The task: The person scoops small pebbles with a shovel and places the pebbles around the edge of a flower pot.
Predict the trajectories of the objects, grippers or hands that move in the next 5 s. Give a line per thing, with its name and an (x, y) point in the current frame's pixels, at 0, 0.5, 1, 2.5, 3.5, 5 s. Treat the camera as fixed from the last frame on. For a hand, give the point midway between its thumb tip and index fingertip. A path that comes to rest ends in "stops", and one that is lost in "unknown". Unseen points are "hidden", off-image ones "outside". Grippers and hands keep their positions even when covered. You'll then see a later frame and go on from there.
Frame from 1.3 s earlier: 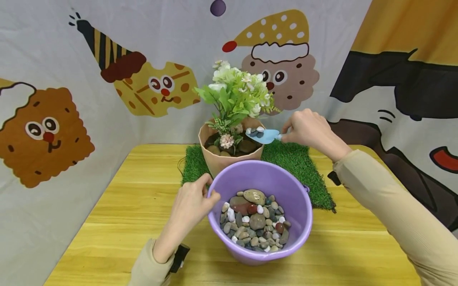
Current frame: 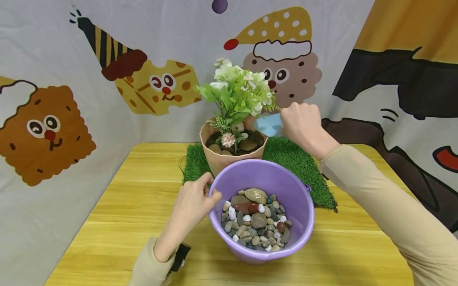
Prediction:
light blue plastic shovel: (272, 125) (274, 133) (275, 149) (272, 225) (259, 231) (253, 218)
right hand: (289, 128) (295, 137) (302, 153) (281, 207) (274, 225) (273, 208)

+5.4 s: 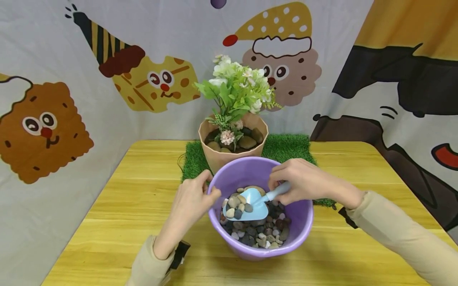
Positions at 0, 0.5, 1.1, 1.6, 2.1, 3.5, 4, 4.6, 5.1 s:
light blue plastic shovel: (257, 203) (262, 193) (270, 175) (273, 159) (272, 149) (272, 126) (271, 121) (270, 119) (268, 117)
scoop of small beige and dark pebbles: (238, 207) (245, 194) (253, 174) (257, 157) (256, 145) (260, 123) (258, 122) (264, 123) hidden
right hand: (277, 196) (287, 186) (295, 170) (296, 158) (295, 148) (289, 128) (287, 123) (288, 122) (290, 118)

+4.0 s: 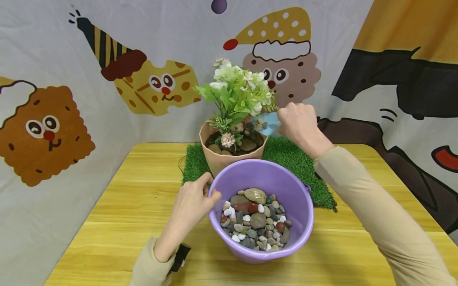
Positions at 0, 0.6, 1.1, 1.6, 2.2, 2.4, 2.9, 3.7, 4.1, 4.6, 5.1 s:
light blue plastic shovel: (271, 123) (270, 121) (268, 120) (271, 125) (277, 145) (274, 164) (276, 189) (275, 215) (273, 222) (267, 221) (258, 228)
round tan stone with small white pebble: (258, 220) (258, 220) (258, 220) (258, 220) (258, 220) (258, 220) (258, 220) (258, 220) (258, 220) (244, 228) (242, 237)
right hand: (287, 125) (288, 124) (289, 120) (290, 128) (307, 149) (305, 166) (300, 185) (290, 201) (281, 204) (286, 212) (276, 219)

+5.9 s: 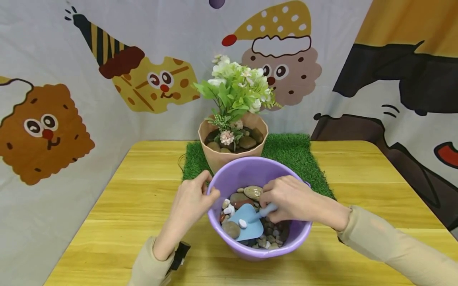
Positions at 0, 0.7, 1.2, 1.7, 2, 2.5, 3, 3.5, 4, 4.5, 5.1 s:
light blue plastic shovel: (250, 220) (256, 203) (261, 193) (260, 184) (256, 171) (248, 153) (239, 144) (228, 138) (224, 138) stops
round tan stone with small white pebble: (233, 228) (236, 207) (241, 195) (241, 184) (237, 170) (230, 150) (223, 141) (214, 135) (211, 137) (210, 135) hidden
right hand: (270, 213) (278, 199) (285, 190) (285, 180) (279, 168) (268, 150) (256, 142) (248, 131) (239, 128) (233, 124) (240, 130)

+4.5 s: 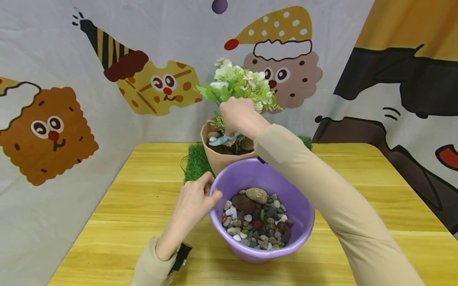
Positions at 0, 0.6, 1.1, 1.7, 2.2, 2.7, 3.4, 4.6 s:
light blue plastic shovel: (224, 139) (227, 139) (237, 146) (255, 168) (272, 195) (272, 210) (270, 215) (259, 210)
right hand: (235, 126) (242, 132) (261, 142) (281, 168) (294, 196) (292, 209) (288, 214) (278, 212)

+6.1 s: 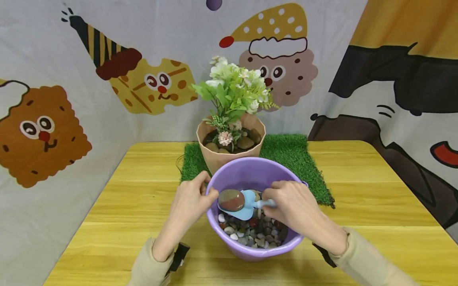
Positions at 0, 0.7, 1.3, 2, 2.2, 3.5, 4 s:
light blue plastic shovel: (247, 205) (250, 201) (260, 189) (257, 168) (252, 163) (227, 139) (222, 138)
large flat brown and red stones: (231, 200) (235, 194) (244, 181) (241, 162) (237, 158) (214, 136) (211, 135)
right hand: (265, 205) (271, 202) (282, 192) (279, 170) (274, 164) (241, 136) (234, 133)

